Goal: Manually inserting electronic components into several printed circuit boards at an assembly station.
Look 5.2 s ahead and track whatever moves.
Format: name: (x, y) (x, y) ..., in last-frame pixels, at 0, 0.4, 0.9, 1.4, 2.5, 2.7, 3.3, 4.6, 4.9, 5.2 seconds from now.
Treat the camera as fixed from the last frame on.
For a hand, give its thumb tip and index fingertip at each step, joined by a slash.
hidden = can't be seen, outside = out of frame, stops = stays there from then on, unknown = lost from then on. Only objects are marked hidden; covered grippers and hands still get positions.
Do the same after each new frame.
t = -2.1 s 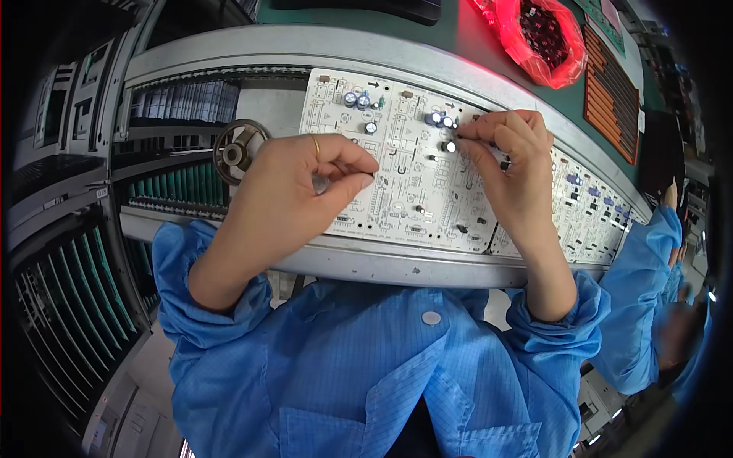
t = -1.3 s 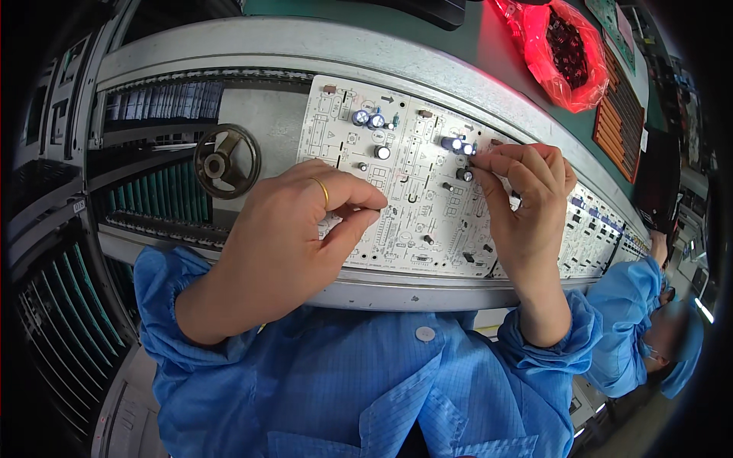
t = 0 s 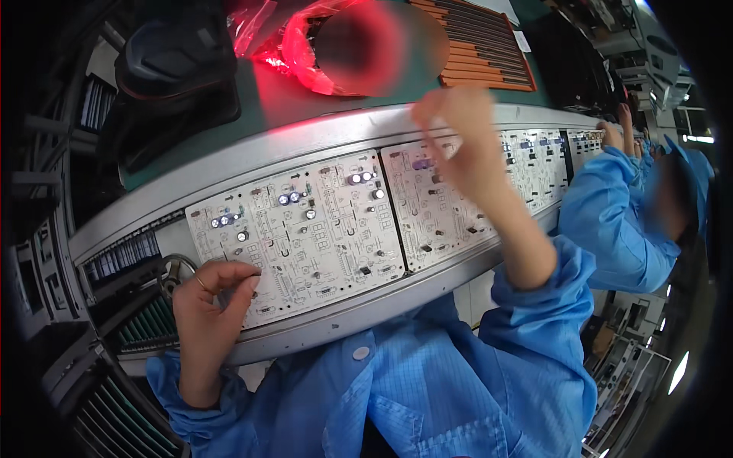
small black component: (259, 275) (271, 268) (296, 260) (312, 268) hidden hidden hidden hidden hidden hidden
tiny dark component: hidden hidden hidden hidden (434, 241) (446, 242) (445, 229) (309, 181) (300, 183) (303, 187)
left hand: (253, 279)/(251, 270) (267, 276)/(263, 257) (291, 263)/(289, 253) (306, 277)/(304, 264) (333, 76)/(329, 65) (329, 42)/(325, 40) (369, 43)/(357, 47) (246, 235)/(267, 216) (234, 227)/(256, 209) (239, 227)/(253, 206)
right hand: (431, 132)/(416, 121) (507, 64)/(501, 54) (500, 48)/(495, 38) unknown

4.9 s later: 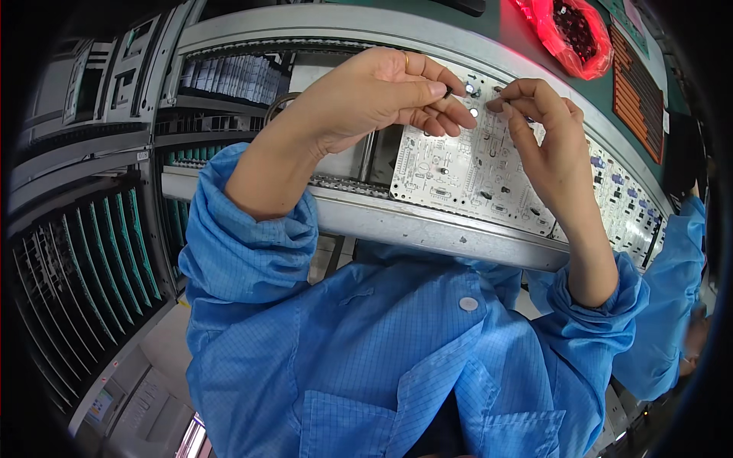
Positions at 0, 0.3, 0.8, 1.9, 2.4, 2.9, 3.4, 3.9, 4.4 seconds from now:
small black component: (448, 93) (447, 95) (443, 90) (443, 107) (445, 113) (443, 119) (441, 122) hidden hidden
tiny dark component: (503, 100) (500, 105) (487, 105) (490, 113) (493, 117) (489, 117) (491, 124) (493, 127) hidden
left hand: (450, 90)/(462, 93) (449, 95)/(455, 90) (438, 96)/(441, 88) (433, 111)/(435, 105) (431, 116)/(436, 112) (429, 124)/(435, 117) (430, 127)/(436, 120) unknown
right hand: (509, 114)/(508, 95) (508, 113)/(510, 100) (497, 115)/(497, 100) (500, 124)/(500, 111) (503, 125)/(505, 111) (502, 129)/(502, 115) (504, 135)/(502, 120) (505, 138)/(503, 122) unknown

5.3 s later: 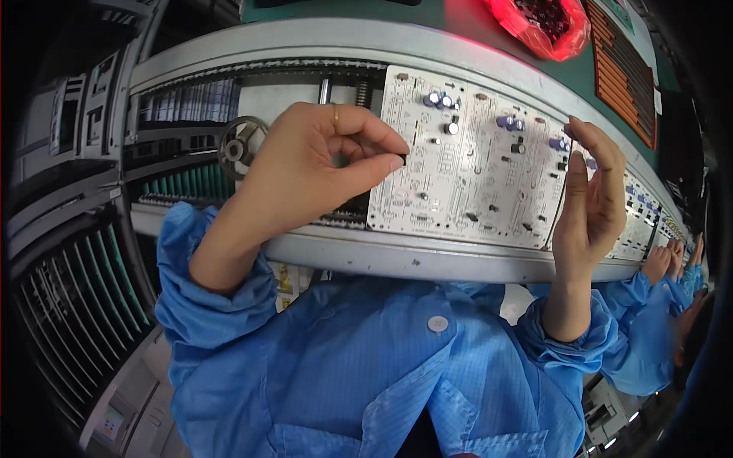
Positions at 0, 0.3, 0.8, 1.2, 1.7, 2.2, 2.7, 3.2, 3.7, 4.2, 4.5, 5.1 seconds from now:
white circuit board panel: hidden hidden hidden hidden hidden hidden hidden hidden (220, 252) (287, 260) (298, 164) (319, 133)
small black component: (403, 159) (393, 174) (398, 183) (402, 189) (403, 186) hidden hidden hidden hidden hidden hidden hidden
left hand: (394, 159)/(399, 148) (386, 179)/(389, 167) (391, 192)/(394, 178) (391, 195)/(395, 182) (388, 191)/(396, 175) unknown
right hand: (570, 162)/(570, 126) (508, 227)/(499, 210) (428, 278)/(407, 274) (423, 278)/(405, 274) (422, 276)/(407, 274) (467, 276)/(448, 281) (472, 257)/(454, 262) (480, 238)/(465, 226) (415, 303)/(402, 179) (442, 224)/(398, 163) (429, 181)/(401, 132) (444, 199)/(464, 118)

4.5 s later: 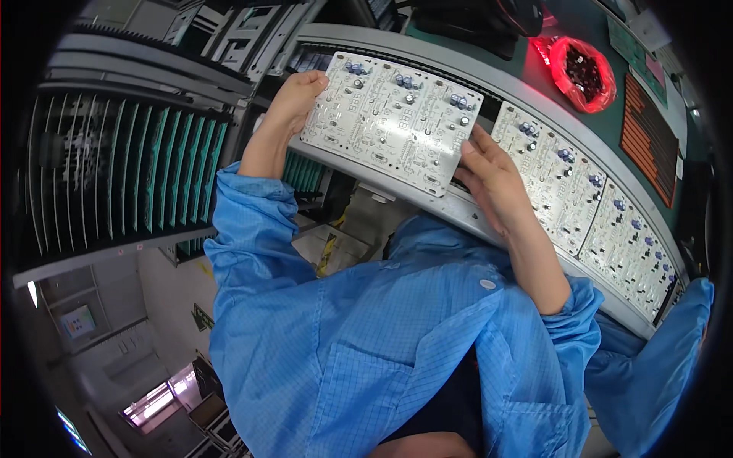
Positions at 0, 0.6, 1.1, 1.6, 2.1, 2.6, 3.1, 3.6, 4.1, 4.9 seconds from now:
white circuit board panel: (392, 121) (404, 118) (428, 124) stops
small black component: hidden hidden hidden hidden hidden hidden (439, 62) (440, 105) (442, 133) (442, 134)
tiny dark component: hidden hidden hidden hidden (659, 144) (608, 167) (517, 127) (502, 128) stops
left hand: (327, 77)/(338, 80) (346, 72)/(355, 78) (349, 73)/(348, 72) (563, 68)/(567, 62) (580, 59)/(577, 61) (583, 63)/(580, 60) (430, 63)/(433, 56) (431, 104)/(438, 99) (431, 130)/(441, 127) (432, 133)/(441, 128)
right hand: (463, 137)/(455, 123) (470, 153)/(493, 122) (650, 168)/(650, 161) (646, 146)/(647, 140) (660, 149)/(660, 141) (612, 175)/(608, 162) (523, 135)/(526, 124) (509, 137)/(509, 126) stops

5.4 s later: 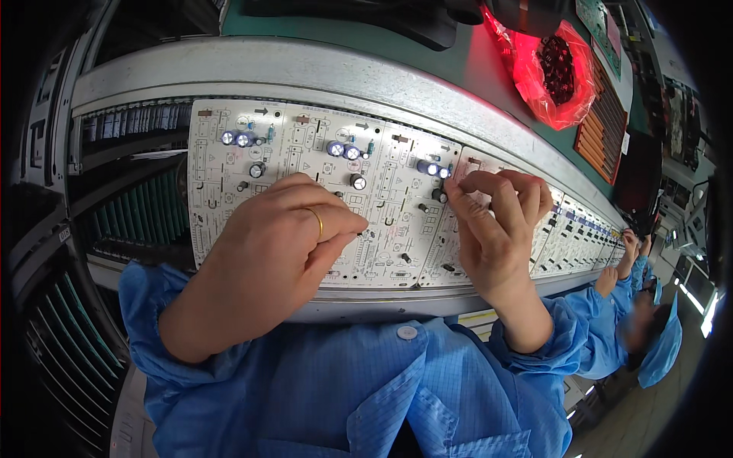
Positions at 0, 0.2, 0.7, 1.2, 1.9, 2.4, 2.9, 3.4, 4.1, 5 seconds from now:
small black component: (361, 232) (366, 228) (330, 223) (388, 230) (392, 248) (395, 252) hidden hidden hidden hidden
tiny dark component: hidden hidden hidden hidden (578, 232) (556, 241) (543, 255) (531, 270) (517, 261) (433, 181)
left hand: (340, 237)/(355, 225) (342, 235)/(356, 223) (322, 229)/(328, 211) (382, 234)/(383, 220) (386, 252)/(389, 239) (387, 258)/(389, 247) (382, 273)/(394, 262) (532, 93)/(532, 79) (537, 61)/(535, 56) (285, 251)/(287, 233)
right hand: (462, 207)/(456, 188) (480, 215)/(467, 186) (606, 149)/(609, 143) (608, 140)/(610, 132) (572, 240)/(577, 225) (553, 247)/(563, 233) (536, 260)/(546, 253) (526, 275)/(537, 270) (519, 264)/(525, 257) (440, 195)/(446, 178)

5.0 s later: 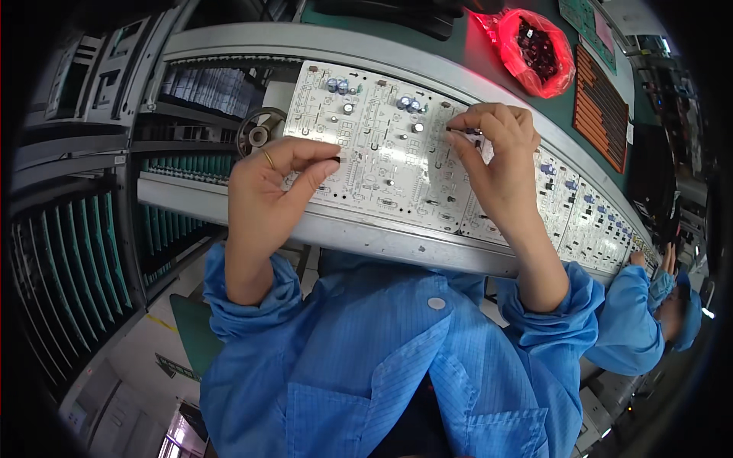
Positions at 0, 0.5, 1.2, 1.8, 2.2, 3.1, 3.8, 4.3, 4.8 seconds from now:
small black component: (337, 159) (348, 182) (352, 191) hidden hidden (405, 177) (437, 185) (403, 188) hidden
tiny dark component: (449, 129) (432, 122) (434, 125) (436, 129) hidden hidden hidden hidden hidden
left hand: (330, 167)/(334, 149) (339, 184)/(346, 171) (340, 193)/(348, 180) (338, 204)/(350, 190) (328, 204)/(334, 191) (402, 179)/(399, 164) (433, 182)/(438, 174) (393, 189)/(404, 180) (487, 103)/(490, 94)
right hand: (456, 141)/(458, 126) (442, 133)/(443, 121) (444, 136)/(446, 126) (448, 145)/(444, 130) (562, 137)/(564, 122) (612, 134)/(613, 123) unknown

